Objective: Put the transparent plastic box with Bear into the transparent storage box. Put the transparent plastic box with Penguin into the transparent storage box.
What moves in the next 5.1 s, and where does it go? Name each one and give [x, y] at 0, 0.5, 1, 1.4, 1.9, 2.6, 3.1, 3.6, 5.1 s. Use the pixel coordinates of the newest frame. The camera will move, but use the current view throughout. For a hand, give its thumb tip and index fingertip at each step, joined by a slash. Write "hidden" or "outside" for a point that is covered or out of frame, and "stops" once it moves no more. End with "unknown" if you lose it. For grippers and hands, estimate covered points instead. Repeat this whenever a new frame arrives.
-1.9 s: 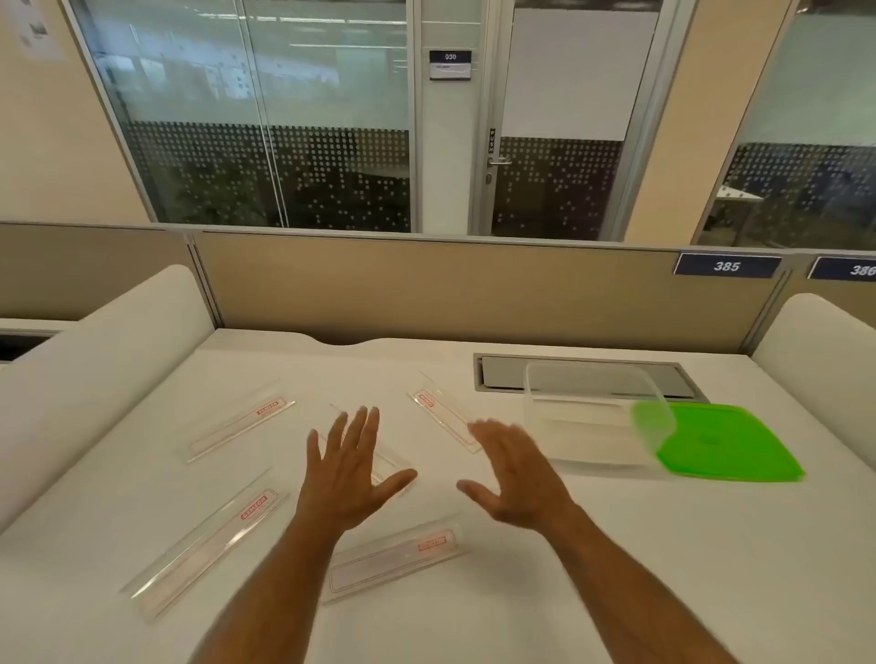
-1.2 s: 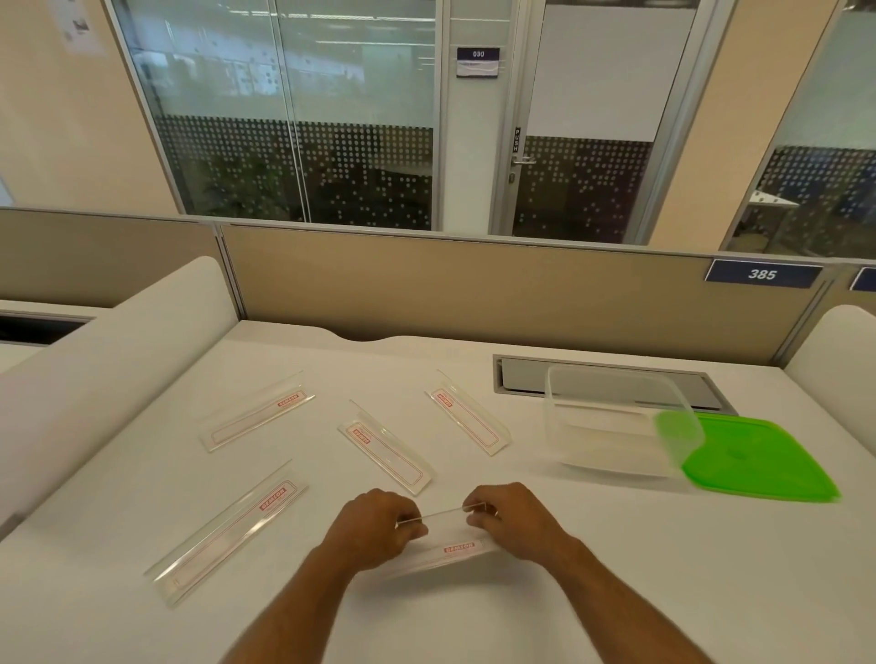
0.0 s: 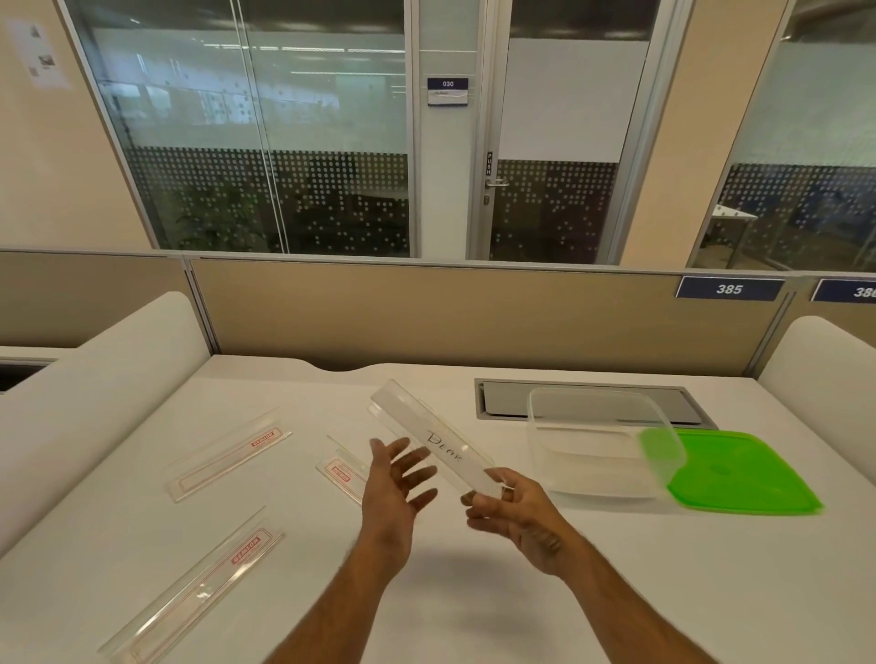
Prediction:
clear plastic box labeled Bear: [437, 441] [467, 428] [496, 423] [563, 417] [602, 408] [593, 433] stops
left hand: [387, 438]/[407, 435] [414, 431]/[393, 389] [445, 440]/[430, 406] [518, 435]/[502, 403] [568, 417]/[557, 389] [538, 426]/[543, 416] [544, 430]/[546, 418] [552, 386]/[533, 352] [443, 427]/[447, 415]
right hand: [470, 507]/[474, 473] [515, 485]/[519, 435] [550, 462]/[548, 411] [613, 455]/[615, 417] [644, 441]/[635, 407] [635, 442]/[624, 427] [635, 443]/[622, 429] [568, 393]/[582, 364] [467, 449]/[475, 446]

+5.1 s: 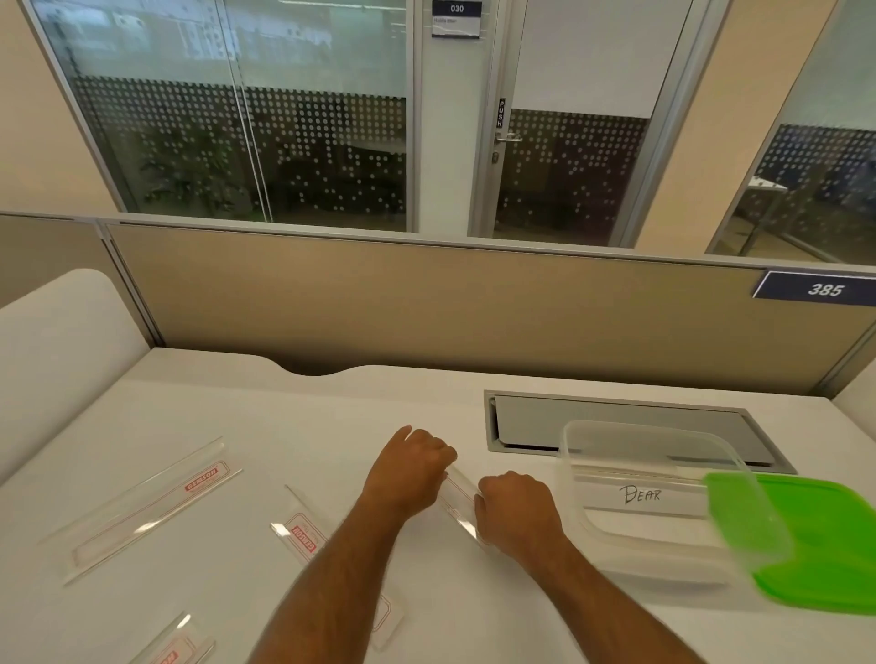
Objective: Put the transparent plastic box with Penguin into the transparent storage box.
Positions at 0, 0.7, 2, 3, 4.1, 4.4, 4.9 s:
clear plastic box labeled Penguin: [461, 500] [460, 449] [467, 426] [618, 458] [655, 518] [654, 533] [647, 538]
left hand: [445, 472]/[451, 452] [424, 462]/[433, 439] [324, 397]/[377, 391] [554, 456]/[549, 429] [615, 516]/[616, 483] [604, 514]/[609, 503] [595, 514]/[605, 501]
right hand: [477, 503]/[487, 495] [461, 471]/[486, 430] [532, 491]/[536, 408] [690, 514]/[693, 441] [730, 538]/[709, 501] [725, 532]/[713, 518] [718, 534]/[689, 515]

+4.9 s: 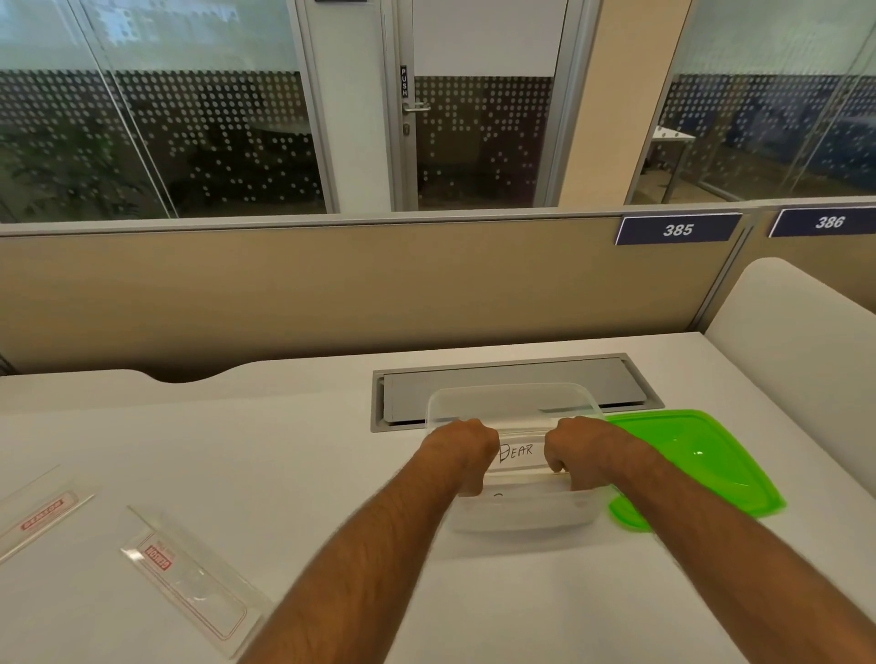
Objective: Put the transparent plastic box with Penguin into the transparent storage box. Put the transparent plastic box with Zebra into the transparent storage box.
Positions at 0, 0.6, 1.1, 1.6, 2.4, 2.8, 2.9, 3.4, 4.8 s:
clear plastic box labeled Zebra: [196, 582] [196, 582] [196, 582] [196, 582] [186, 589] [194, 581] [193, 559] [193, 482] [280, 481]
left hand: [460, 479]/[472, 465] [483, 431]/[460, 375] [360, 480]/[326, 387] [206, 524]/[180, 428] [164, 559]/[183, 525] [156, 552]/[171, 546] [148, 563]/[153, 556] [179, 501]/[167, 506] [233, 546]/[212, 464]
right hand: [576, 477]/[555, 463] [492, 418]/[511, 368] [386, 465]/[428, 380] [229, 531]/[285, 428] [186, 583]/[228, 570] [195, 565]/[234, 550] [174, 561]/[227, 518] [176, 595]/[240, 480] [342, 526]/[362, 428]

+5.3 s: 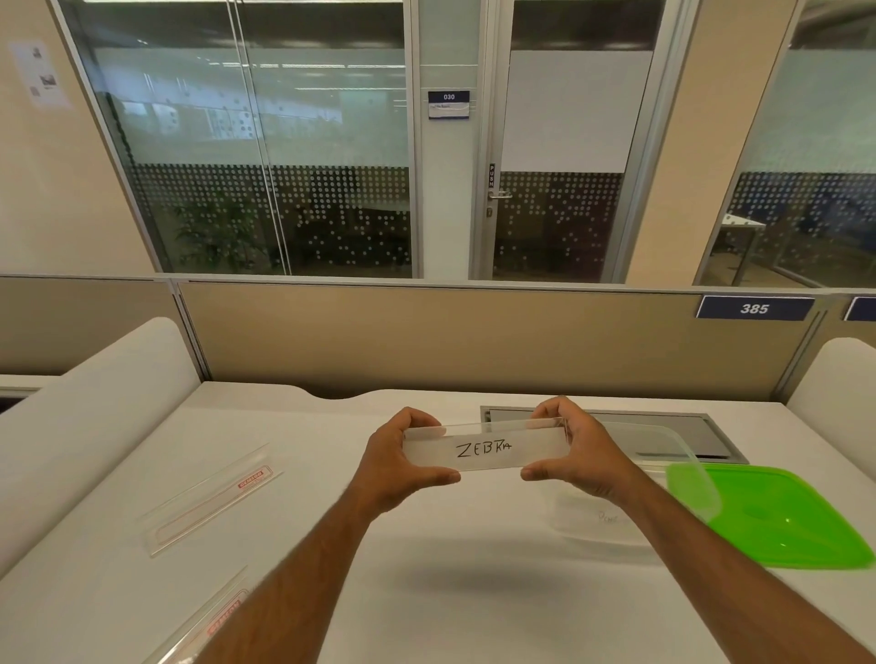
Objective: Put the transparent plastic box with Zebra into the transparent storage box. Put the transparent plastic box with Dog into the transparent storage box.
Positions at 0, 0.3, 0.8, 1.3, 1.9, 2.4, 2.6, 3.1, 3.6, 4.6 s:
clear plastic box labeled Zebra: [486, 446] [522, 445] [611, 447] [617, 455] [612, 479] stops
left hand: [463, 480]/[436, 430] [497, 484]/[485, 433] [580, 468]/[573, 423] [585, 462]/[583, 432] [580, 484]/[580, 455] [584, 479]/[581, 453] [604, 459]/[594, 425] [585, 445]/[538, 380] [483, 457]/[429, 391] [204, 610]/[159, 558]
right hand: [524, 486]/[536, 428] [563, 480]/[570, 425] [648, 480]/[636, 433] [652, 473]/[640, 440] [654, 488]/[643, 463] [649, 484]/[638, 461] [630, 456]/[629, 427] [599, 443]/[630, 385] [503, 461]/[530, 393] [241, 599]/[257, 515]

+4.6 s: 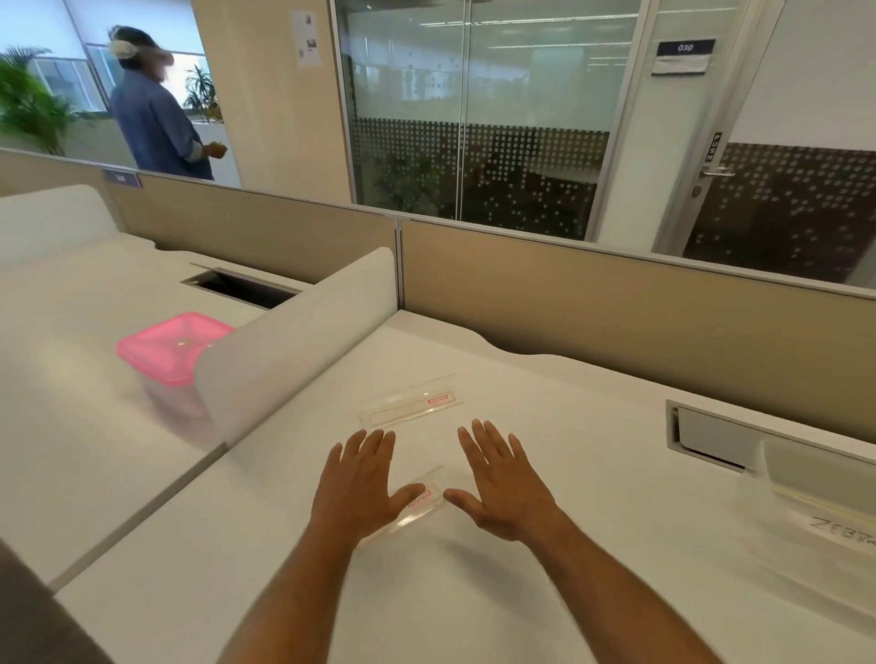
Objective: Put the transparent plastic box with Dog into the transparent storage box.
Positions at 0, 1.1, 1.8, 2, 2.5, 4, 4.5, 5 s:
clear plastic box labeled Dog: [404, 509] [470, 483] [589, 453] [612, 454] [690, 461] [841, 488] outside [875, 560]
left hand: [421, 485]/[388, 434] [448, 477]/[440, 486] [576, 450]/[572, 447] [605, 455]/[597, 446] [648, 433]/[626, 425] [786, 486]/[772, 451] [837, 505]/[825, 470] [813, 538]/[807, 509]
right hand: [447, 488]/[463, 427] [499, 470]/[499, 442] [603, 503]/[610, 466] [638, 505]/[642, 476] [733, 532]/[735, 477] outside outside outside

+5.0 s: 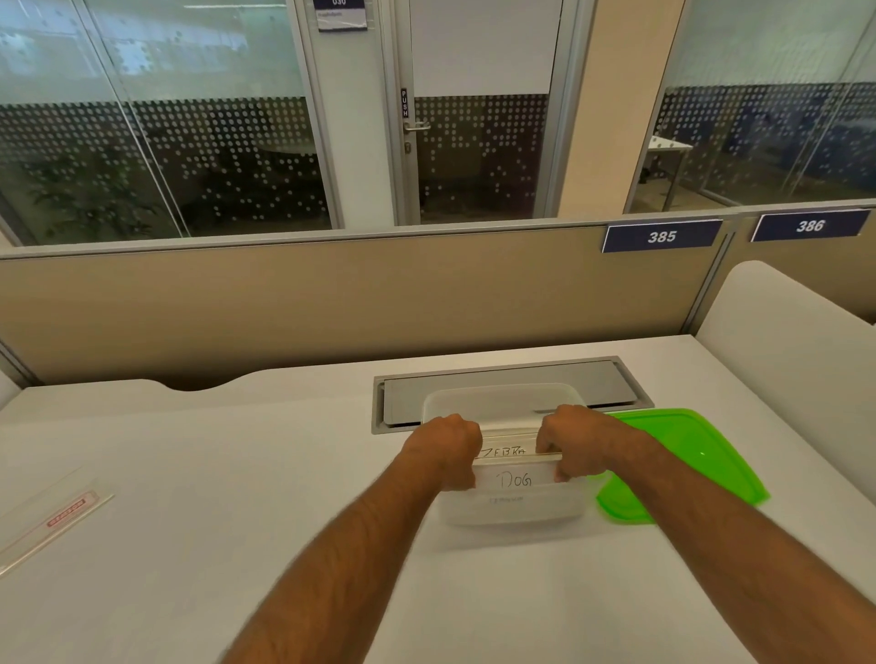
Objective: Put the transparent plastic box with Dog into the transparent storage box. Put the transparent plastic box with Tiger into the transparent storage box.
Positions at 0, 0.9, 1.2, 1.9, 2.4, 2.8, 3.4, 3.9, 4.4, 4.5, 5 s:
clear plastic box labeled Tiger: [49, 524] [49, 524] [49, 524] [49, 524] [49, 524] [49, 524] [67, 529] [104, 525] [146, 472] [162, 464] [204, 455]
left hand: [472, 480]/[469, 450] [482, 467]/[477, 435] [479, 435]/[445, 376] [276, 499]/[224, 435] [91, 554]/[27, 507] [17, 565]/outside outside outside [38, 531]/[24, 532] [60, 514]/[39, 520] [175, 493]/[139, 464]
right hand: [559, 477]/[543, 454] [531, 457]/[526, 429] [485, 425]/[504, 371] [317, 485]/[352, 406] [149, 532]/[187, 446] [68, 536]/[102, 459] [65, 508]/[52, 481] [111, 501]/[105, 494] [130, 511]/[174, 423] [131, 524]/[180, 431] [201, 532]/[213, 448]

